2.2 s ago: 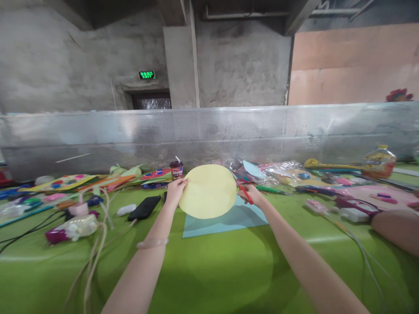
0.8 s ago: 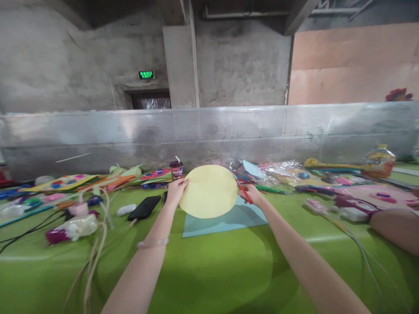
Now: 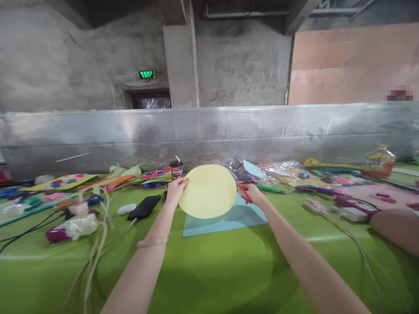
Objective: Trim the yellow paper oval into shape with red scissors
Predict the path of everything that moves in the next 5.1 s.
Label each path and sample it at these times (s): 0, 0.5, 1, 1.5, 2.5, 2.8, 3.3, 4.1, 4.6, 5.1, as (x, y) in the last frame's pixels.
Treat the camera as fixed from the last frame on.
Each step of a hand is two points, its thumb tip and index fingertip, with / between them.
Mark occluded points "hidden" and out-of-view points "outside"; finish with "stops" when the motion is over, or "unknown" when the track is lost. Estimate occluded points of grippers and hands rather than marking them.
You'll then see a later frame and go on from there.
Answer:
yellow paper oval: (208, 191) (209, 194) (208, 194) (208, 195) (209, 198) stops
left hand: (189, 179)/(190, 180) (191, 181)/(192, 181) (191, 181)/(192, 181) (191, 180)/(192, 181) (193, 182)/(194, 183) stops

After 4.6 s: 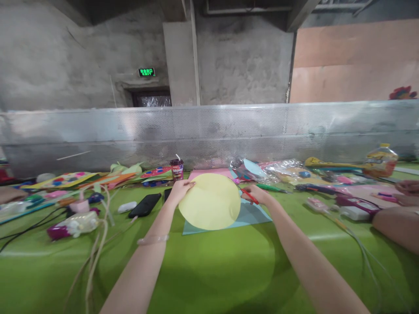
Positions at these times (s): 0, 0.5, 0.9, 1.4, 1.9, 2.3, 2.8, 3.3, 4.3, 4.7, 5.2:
yellow paper oval: (209, 201) (210, 199) (209, 193) stops

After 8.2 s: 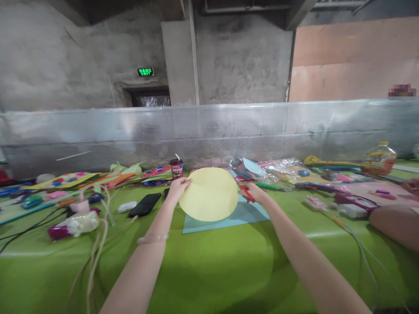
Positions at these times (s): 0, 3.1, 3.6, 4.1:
yellow paper oval: (209, 194) hidden (194, 166) (196, 163)
red scissors: (244, 190) (264, 185) stops
large light blue paper sheet: (226, 221) (229, 212) (246, 215) (271, 218)
right hand: (239, 192)/(245, 196) (248, 186)/(249, 189) unknown

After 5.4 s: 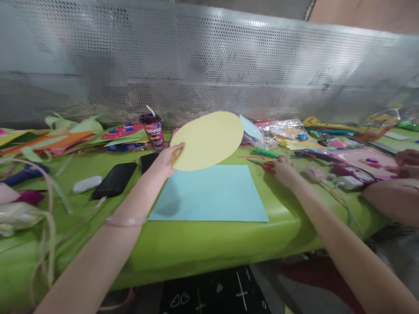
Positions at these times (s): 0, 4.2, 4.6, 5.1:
yellow paper oval: (207, 141) (203, 151) (209, 159) (209, 160)
red scissors: (267, 166) (248, 155) (251, 158) (251, 161)
right hand: (276, 170)/(274, 168) (243, 152)/(244, 153) (243, 157)/(245, 158) (244, 157)/(247, 160)

